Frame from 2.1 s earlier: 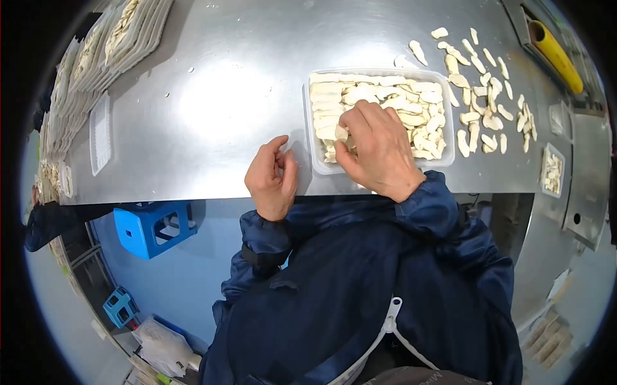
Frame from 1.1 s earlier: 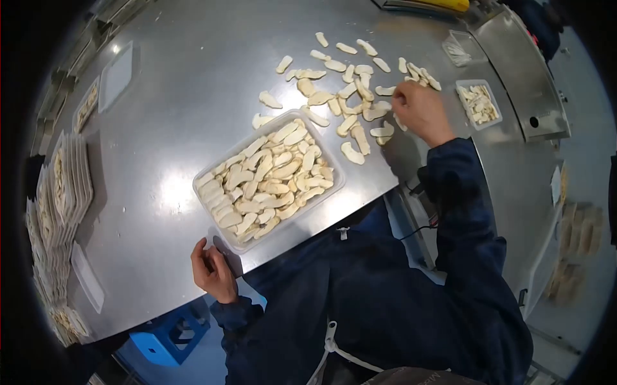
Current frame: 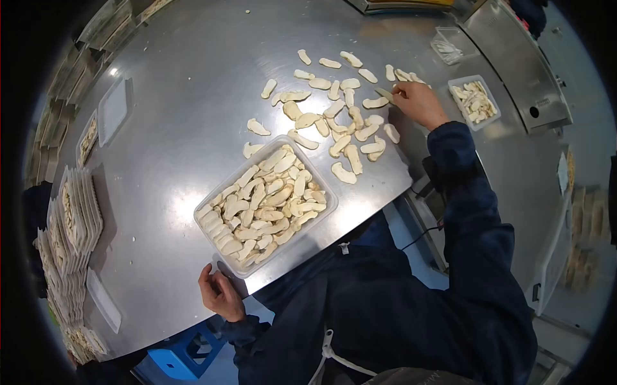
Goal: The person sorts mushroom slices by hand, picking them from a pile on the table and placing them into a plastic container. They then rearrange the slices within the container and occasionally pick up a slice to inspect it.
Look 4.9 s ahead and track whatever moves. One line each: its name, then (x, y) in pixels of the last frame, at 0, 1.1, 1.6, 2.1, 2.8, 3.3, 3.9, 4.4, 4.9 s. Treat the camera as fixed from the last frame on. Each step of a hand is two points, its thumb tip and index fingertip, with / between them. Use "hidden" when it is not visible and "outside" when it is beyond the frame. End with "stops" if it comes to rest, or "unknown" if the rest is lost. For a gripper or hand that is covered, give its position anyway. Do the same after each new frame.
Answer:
pale mushroom slice: hidden hidden hidden hidden hidden (360, 80) (401, 158) (398, 156) (235, 256)
right hand: (398, 93)/(399, 93) (300, 75)/(306, 67) (305, 85)/(307, 73) (302, 82)/(303, 73) (303, 84)/(299, 73) (360, 88)/(352, 80) (422, 165)/(421, 154) (403, 168)/(407, 158) (244, 258)/(235, 254)

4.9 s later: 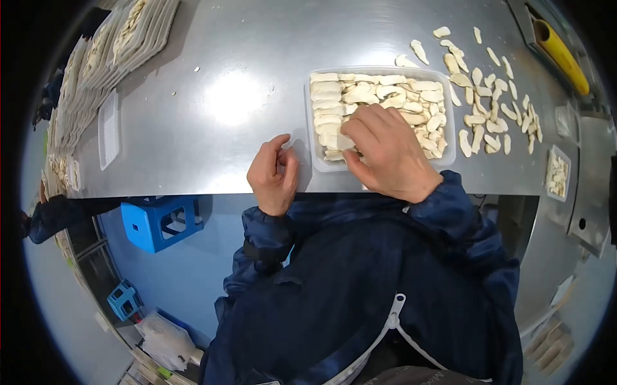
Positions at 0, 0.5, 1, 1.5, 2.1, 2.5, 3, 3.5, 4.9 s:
pale mushroom slice: (337, 141) (334, 139) (329, 131) stops
right hand: (356, 149)/(355, 136) (346, 146)/(342, 132) (543, 129)/(545, 127) (533, 119)/(531, 118) (520, 123)/(518, 121) (515, 105)/(512, 94) (510, 89)/(510, 86) (515, 98)/(514, 95) (473, 99)/(484, 98)

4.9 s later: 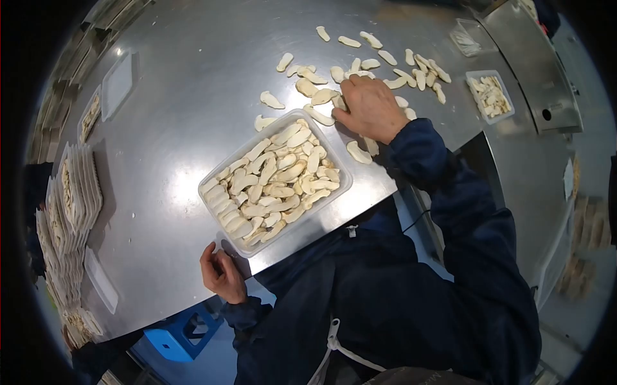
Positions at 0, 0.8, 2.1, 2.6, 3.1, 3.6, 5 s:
pale mushroom slice: (284, 62) (284, 62) (284, 62) (282, 62) (297, 59) stops
right hand: (339, 108)/(352, 96) (348, 104)/(353, 94) (406, 104)/(403, 100) (296, 53)/(278, 52) (312, 43)/(309, 39) (422, 104)/(419, 95) (389, 101)/(398, 95)

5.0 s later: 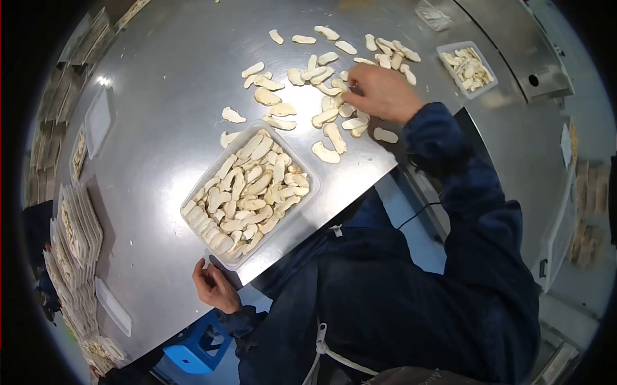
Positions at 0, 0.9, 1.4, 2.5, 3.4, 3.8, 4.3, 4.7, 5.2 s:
pale mushroom slice: (354, 123) (354, 123) (354, 123) (355, 126) (360, 169) (359, 167) (231, 252) stops
right hand: (348, 94)/(359, 85) (354, 90)/(360, 87) (348, 98)/(361, 91) (363, 122)/(362, 114) (370, 172)/(361, 161) (367, 172)/(360, 162) (237, 252)/(230, 250) (230, 254)/(225, 253) (246, 221)/(235, 216)

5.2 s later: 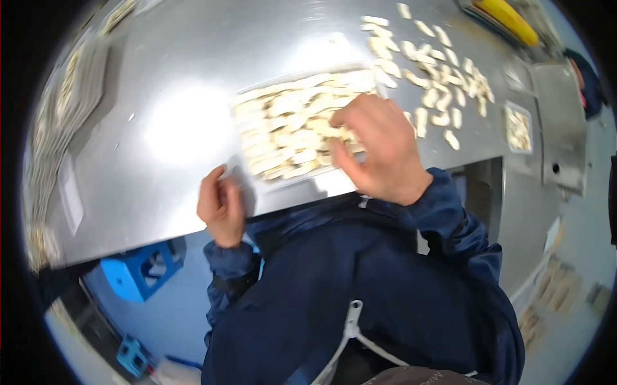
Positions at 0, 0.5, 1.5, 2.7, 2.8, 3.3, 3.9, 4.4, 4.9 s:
pale mushroom slice: (457, 117) (457, 117) (459, 111) (371, 133) (319, 161) (271, 175) stops
pale mushroom slice: (460, 97) (460, 97) (460, 97) (460, 97) (460, 97) (460, 97) (460, 97) (342, 153) (269, 162)
left hand: (228, 183)/(223, 170) (227, 176)/(221, 166) (226, 177)/(221, 166) (229, 179)/(223, 167) (229, 179)/(223, 166) (230, 180)/(225, 170) (225, 180)/(218, 167) (237, 176)/(231, 170) (214, 206)/(239, 231)
right hand: (348, 138)/(349, 125) (467, 140)/(472, 135) (460, 117)/(468, 119) (389, 145)/(393, 125) (337, 166)/(337, 147) (285, 182)/(276, 167) (473, 110)/(476, 109) (364, 158)/(363, 148) (311, 152)/(298, 171)

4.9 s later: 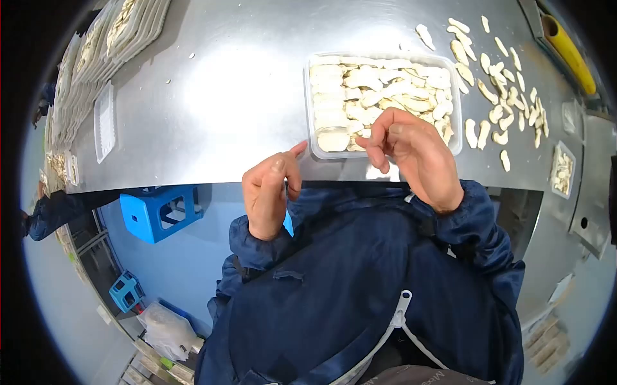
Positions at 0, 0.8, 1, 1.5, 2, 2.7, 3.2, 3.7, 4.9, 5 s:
pale mushroom slice: (334, 131) (333, 134) (334, 134) (333, 137) (334, 137) (334, 138) (334, 139) (333, 138) (326, 142) (326, 142)
left hand: (276, 157)/(291, 191) (283, 155)/(299, 190) (287, 156)/(299, 189) (288, 155)/(300, 189) (288, 153)/(300, 187) (290, 153)/(300, 188) (290, 156)/(300, 188) (299, 157)/(306, 193) (293, 124)/(293, 103) (291, 122)/(292, 103)
right hand: (392, 129)/(375, 144) (381, 120)/(366, 137) (380, 120)/(367, 138) (375, 123)/(365, 141) (374, 124)/(364, 142) unknown

